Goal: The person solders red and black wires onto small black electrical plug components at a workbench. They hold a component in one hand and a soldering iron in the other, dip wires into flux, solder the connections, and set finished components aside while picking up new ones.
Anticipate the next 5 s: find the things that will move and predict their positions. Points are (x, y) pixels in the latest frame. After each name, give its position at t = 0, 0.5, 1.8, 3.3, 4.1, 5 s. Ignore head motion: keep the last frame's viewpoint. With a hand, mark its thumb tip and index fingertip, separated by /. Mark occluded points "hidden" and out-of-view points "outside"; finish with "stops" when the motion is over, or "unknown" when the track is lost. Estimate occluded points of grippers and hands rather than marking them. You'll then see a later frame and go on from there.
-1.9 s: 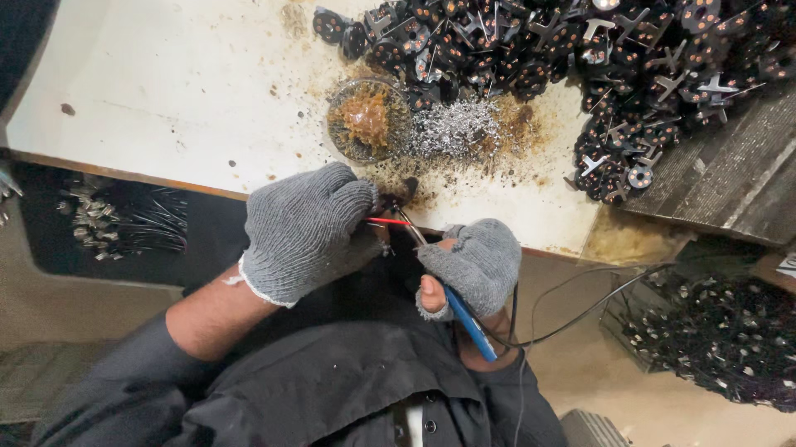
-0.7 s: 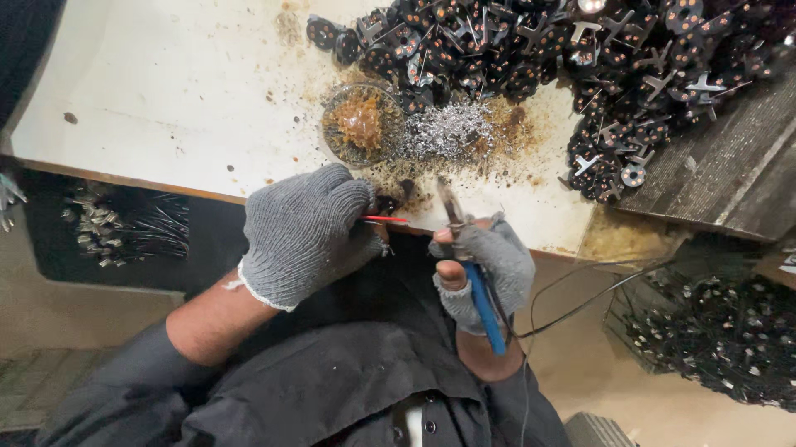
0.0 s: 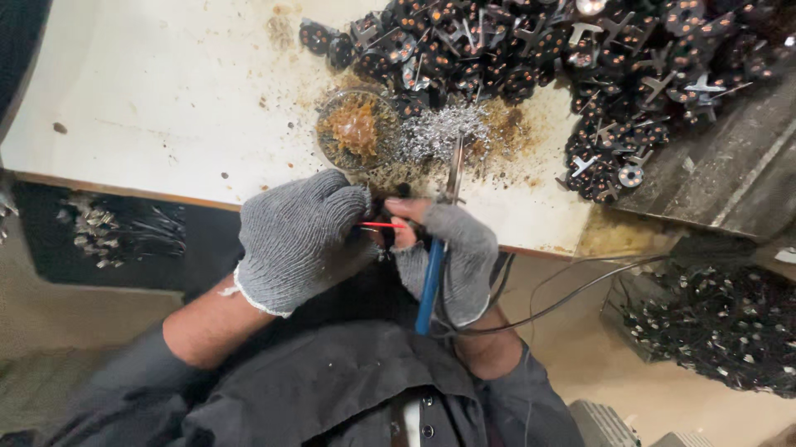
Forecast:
blue-handled soldering iron: (439, 242) (471, 235) (485, 231) (466, 254) (455, 257) (462, 259)
black cable with red and green wires: (367, 225) (369, 226) (372, 230) (373, 231) (383, 234) (376, 241)
small round black plug component: (381, 206) (384, 206) (394, 217) (397, 200) (401, 210) (401, 210)
left hand: (372, 238)/(356, 216) (371, 244)/(355, 220) (376, 247)/(369, 231) (378, 242)/(369, 229) (380, 240)/(370, 231) (368, 256)/(371, 242)
right hand: (394, 222)/(399, 207) (395, 230)/(467, 211) (418, 224)/(458, 216) (399, 260)/(457, 242) (384, 256)/(404, 246) (395, 261)/(452, 232)

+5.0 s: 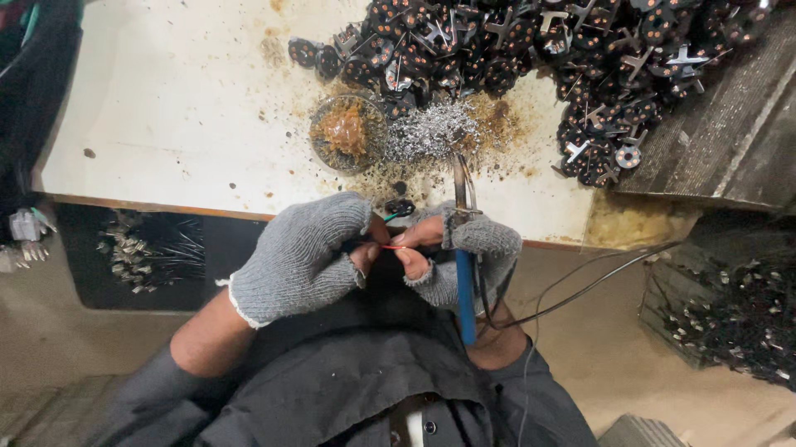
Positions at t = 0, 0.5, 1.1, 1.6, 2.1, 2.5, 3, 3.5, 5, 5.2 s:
blue-handled soldering iron: (464, 252) (468, 268) (487, 231) (477, 239) (448, 252) (426, 228) (425, 228) (422, 229) (429, 282) (432, 281)
black cable with red and green wires: (378, 240) (348, 241) (275, 140) (295, 210) (362, 265) (358, 214) (366, 214) (363, 211) stops
small round black plug component: (399, 207) (382, 204) (277, 69) (313, 150) (401, 240) (377, 204) stops
left hand: (370, 254)/(372, 240) (362, 251)/(346, 253) (316, 149)/(291, 146) (321, 234)/(294, 226) (375, 295)/(359, 281) (360, 234)/(347, 216) (363, 228)/(352, 211) (364, 220)/(351, 209) stops
right hand: (399, 259)/(452, 226) (389, 258)/(399, 243) (424, 222)/(490, 218) (410, 230)/(474, 225) (390, 241)/(408, 233) (376, 222)/(387, 200) (381, 227)/(388, 206) (381, 228)/(388, 209) (410, 270)/(398, 250) (410, 269)/(402, 248)

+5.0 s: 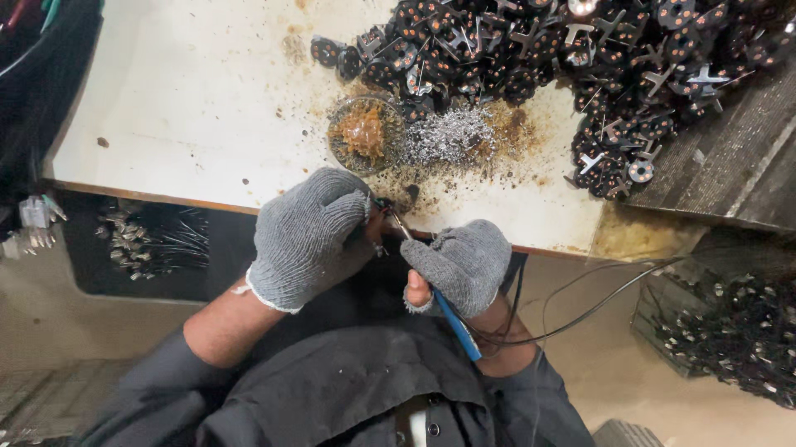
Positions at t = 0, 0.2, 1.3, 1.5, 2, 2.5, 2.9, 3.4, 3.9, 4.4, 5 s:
right hand: (415, 273)/(404, 252) (415, 272)/(409, 251) (419, 272)/(415, 250) (418, 274)/(414, 250) (418, 274)/(408, 255) (415, 274)/(413, 254) stops

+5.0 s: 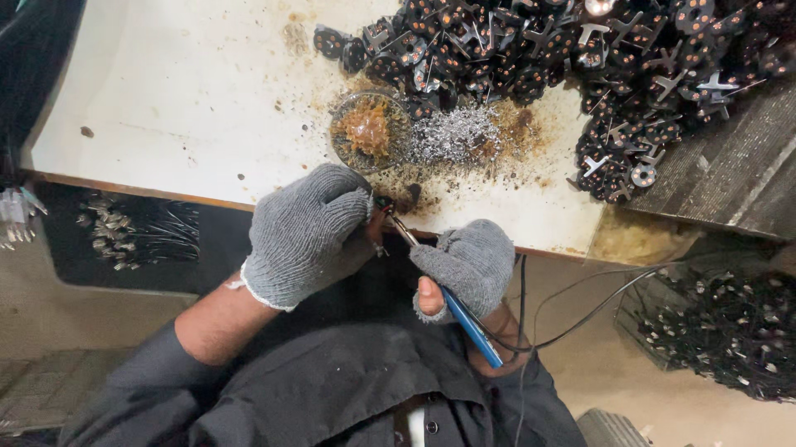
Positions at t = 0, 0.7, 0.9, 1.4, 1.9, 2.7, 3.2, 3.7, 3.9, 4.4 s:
blue-handled soldering iron: (444, 288) (441, 287) (449, 275) (468, 233) (444, 241) (437, 235) (471, 219) (460, 226) (438, 217) (444, 226)
black cable with red and green wires: (373, 207) (373, 206) (372, 206) (373, 206) (368, 209) (359, 214) (326, 198) hidden hidden hidden
left hand: (380, 222)/(362, 217) (378, 224)/(363, 217) (376, 223)/(363, 215) (376, 221)/(361, 216) (370, 231)/(362, 217) (360, 223)/(359, 202) (280, 239)/(276, 219) (452, 405)/(483, 389) (417, 391)/(448, 368) outside
right hand: (419, 275)/(417, 255) (418, 273)/(412, 256) (419, 262)/(430, 248) (414, 223)/(416, 206) (400, 216)/(402, 209) (393, 214)/(398, 202) (417, 203)/(438, 194) (454, 172)/(400, 173) (407, 214)/(414, 204) (405, 218)/(428, 192)

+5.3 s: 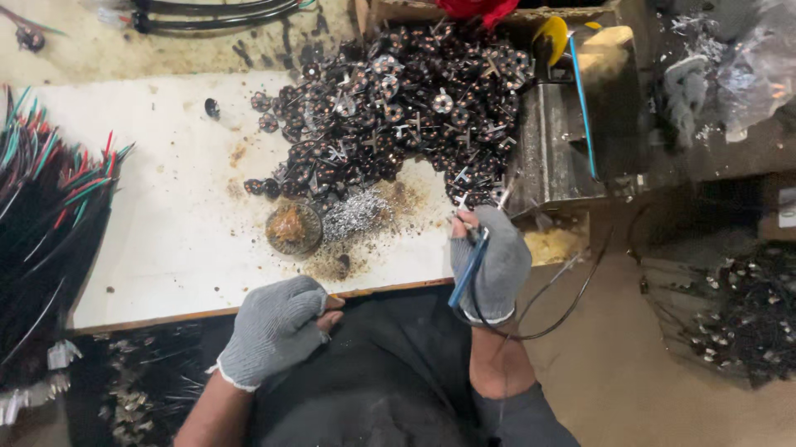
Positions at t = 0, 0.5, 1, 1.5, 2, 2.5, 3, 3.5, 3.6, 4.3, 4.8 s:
blue-handled soldering iron: (479, 248) (399, 284) (415, 287) (404, 272) (393, 281) (388, 282) (388, 276) (386, 279) (384, 278) (384, 277) (401, 286)
small round black plug component: (465, 220) (345, 288) (337, 301) (345, 274) (347, 273) (343, 270) stops
bundle of black cables: (44, 242) (44, 242) (44, 242) (44, 242) (44, 242) (44, 242) (44, 242) (33, 233) (44, 231) (78, 225) (109, 258)
left hand: (340, 318)/(335, 305) (348, 306)/(334, 293) (341, 324)/(322, 317) (346, 294)/(326, 294) (342, 321)/(329, 312) (219, 332)/(218, 328) (54, 304)/(47, 296) (94, 285)/(13, 220) (106, 289)/(16, 207) (160, 290)/(135, 274) (230, 339)/(222, 329)
right hand: (451, 219)/(464, 212) (350, 288)/(381, 270) (377, 292)/(374, 278) (365, 269)/(396, 252) (352, 286)/(381, 286) (348, 283)/(371, 282) (343, 289)/(362, 271) (342, 289)/(366, 278) (341, 288)/(364, 278) (341, 287)/(366, 280) (356, 291)/(377, 277)

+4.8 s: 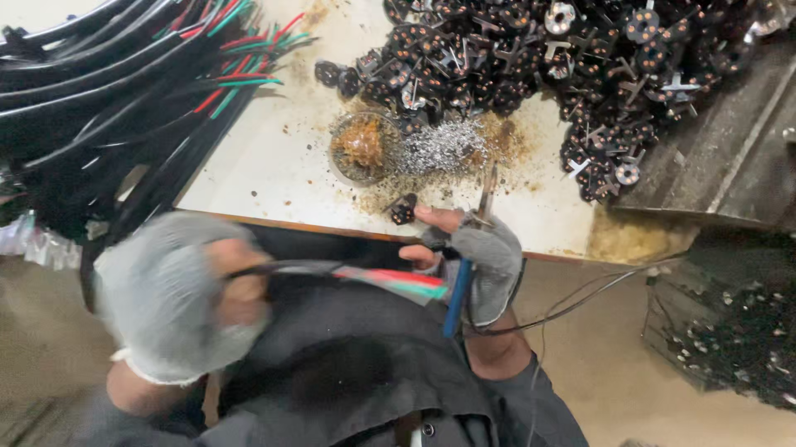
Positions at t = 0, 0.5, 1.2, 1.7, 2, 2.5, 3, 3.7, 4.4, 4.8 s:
blue-handled soldering iron: (469, 255) (503, 266) (478, 287) (480, 255) (474, 257) (480, 251) (474, 249) (456, 234) (450, 240) (436, 250)
black cable with red and green wires: (298, 267) (356, 263) (381, 243) (384, 250) (383, 260) (375, 261) (369, 255) (283, 159) (293, 165) (316, 237)
left hand: (269, 275)/(261, 260) (333, 279)/(331, 265) (383, 247)/(373, 240) (383, 252)/(375, 253) (384, 247)/(373, 262) (393, 273)/(390, 256) (379, 273)/(381, 255) (324, 167)/(302, 164) (338, 170)/(315, 168) (359, 241)/(339, 238)
right hand: (414, 243)/(443, 234) (434, 261)/(502, 247) (406, 253)/(421, 246) (405, 253)/(424, 248) (406, 257)/(446, 230) (418, 265)/(477, 232) (416, 263)/(471, 226) (407, 218)/(441, 219) (399, 234)/(418, 222) (382, 236)/(401, 216)

